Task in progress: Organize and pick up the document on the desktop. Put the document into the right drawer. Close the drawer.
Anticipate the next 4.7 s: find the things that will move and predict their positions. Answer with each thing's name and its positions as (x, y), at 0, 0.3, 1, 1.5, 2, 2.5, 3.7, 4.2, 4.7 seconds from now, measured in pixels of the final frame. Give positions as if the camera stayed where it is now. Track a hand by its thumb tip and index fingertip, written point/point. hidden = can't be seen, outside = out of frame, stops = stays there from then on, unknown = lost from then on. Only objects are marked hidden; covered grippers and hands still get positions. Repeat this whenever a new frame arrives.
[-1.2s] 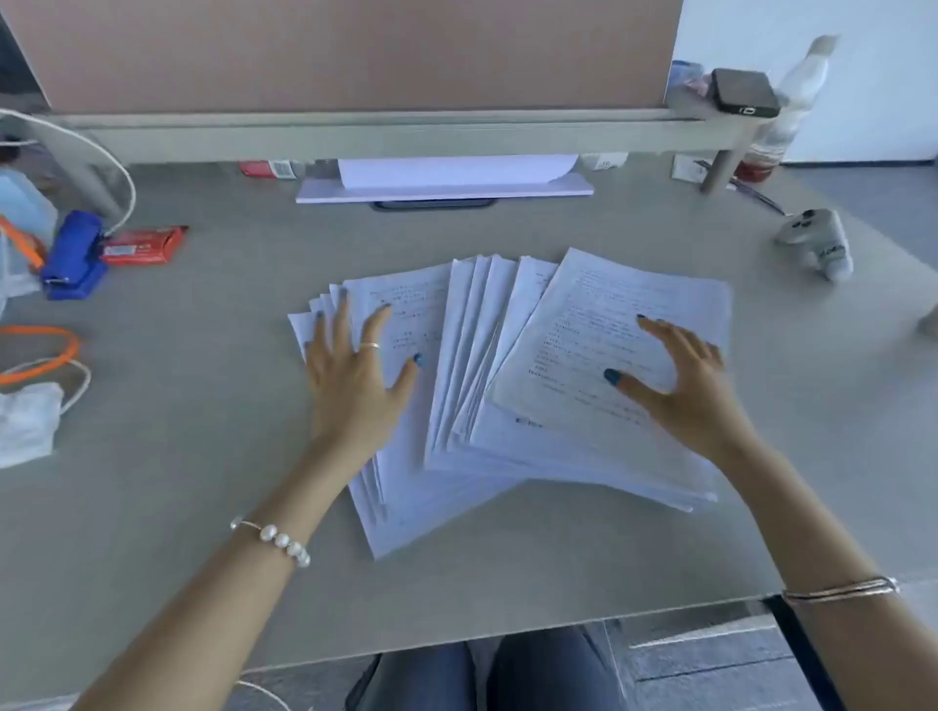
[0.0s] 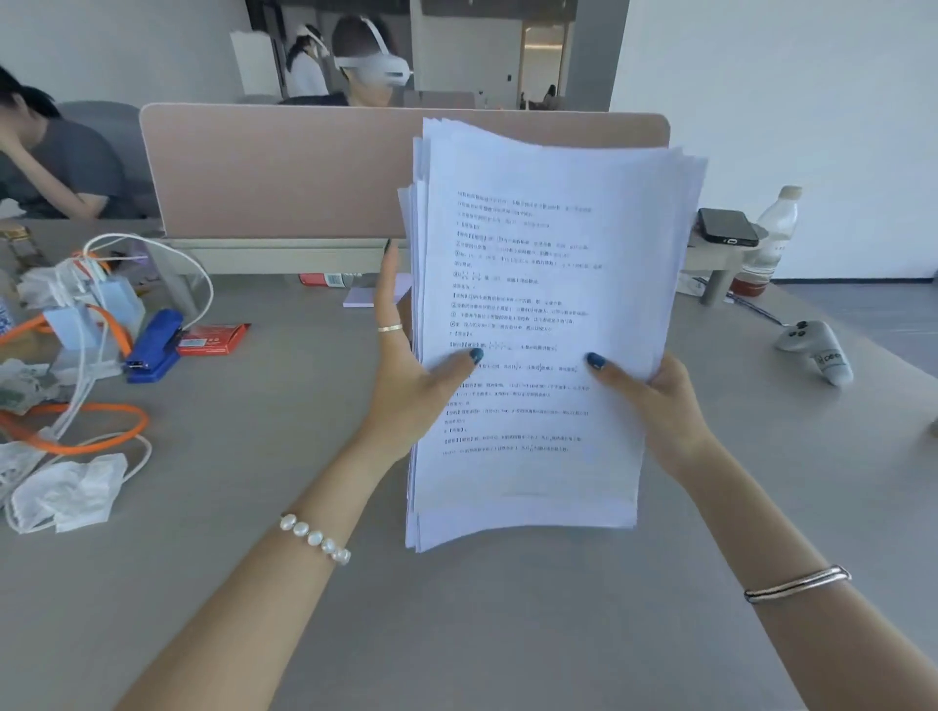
stack of printed white papers: (539, 334) (560, 350) (639, 368) outside hidden hidden outside outside outside
left hand: (478, 351)/(402, 253) (504, 374)/(484, 332) (553, 413)/(545, 396) (928, 501)/(909, 462) outside outside outside stops
right hand: (591, 363)/(590, 344) (596, 399)/(612, 373) (685, 442)/(689, 408) outside outside unknown

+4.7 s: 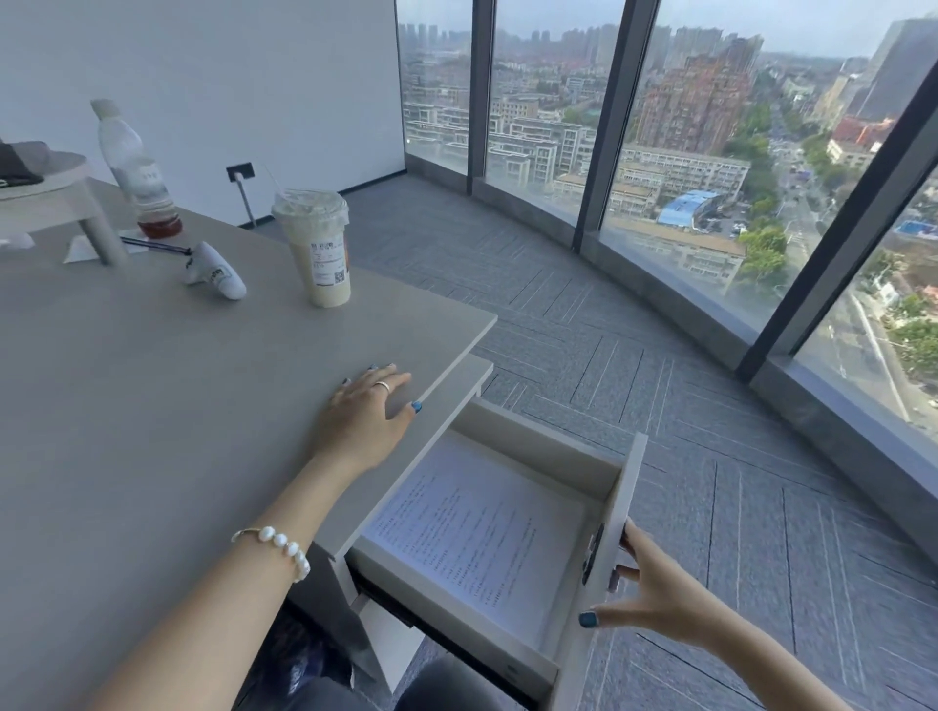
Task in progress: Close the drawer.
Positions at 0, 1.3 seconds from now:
gray drawer with black lock: (506, 545) (422, 479)
right hand: (576, 620)/(589, 509) (404, 499)/(442, 431)

